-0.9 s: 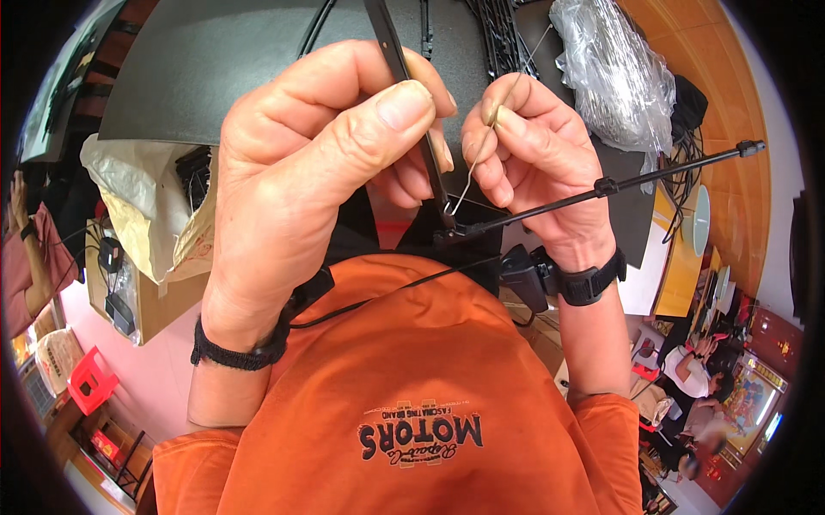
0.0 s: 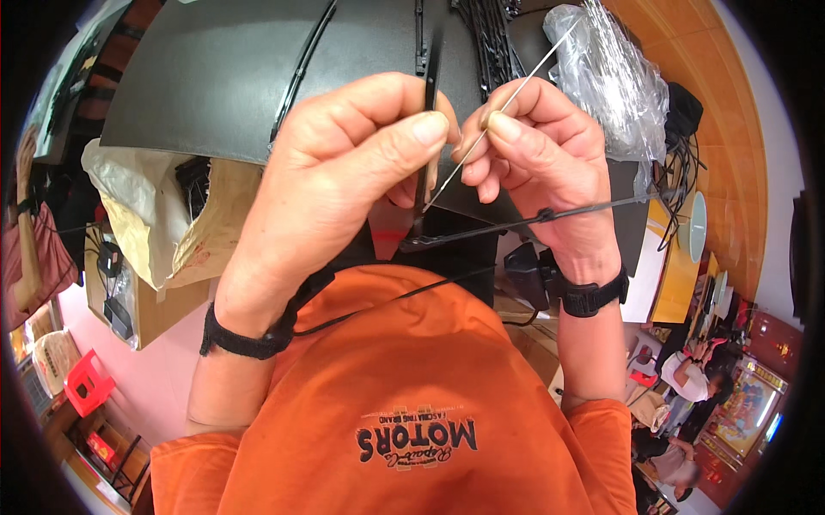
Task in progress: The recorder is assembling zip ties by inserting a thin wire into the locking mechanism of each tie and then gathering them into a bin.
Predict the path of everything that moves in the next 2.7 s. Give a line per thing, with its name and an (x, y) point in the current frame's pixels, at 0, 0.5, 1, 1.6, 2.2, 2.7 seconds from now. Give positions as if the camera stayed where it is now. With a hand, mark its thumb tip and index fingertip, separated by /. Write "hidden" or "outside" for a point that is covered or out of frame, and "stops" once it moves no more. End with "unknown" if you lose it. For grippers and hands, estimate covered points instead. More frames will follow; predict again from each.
black hinged umbrella rib: (425, 161) (417, 100) (431, 135) (407, 134) (409, 151) (429, 155)
thin silver hooked wire: (498, 113) (461, 56) (534, 109) (521, 93) (525, 115) hidden
left hand: (429, 115)/(441, 131) (441, 111)/(439, 128) (449, 152)/(445, 167) (436, 142)/(431, 152) (440, 154)/(430, 162) (446, 168)/(448, 170)
right hand: (508, 112)/(485, 121) (501, 160)/(482, 129) (519, 117)/(493, 121) (520, 104)/(497, 76) (495, 121)/(495, 89) (492, 140)/(507, 112)

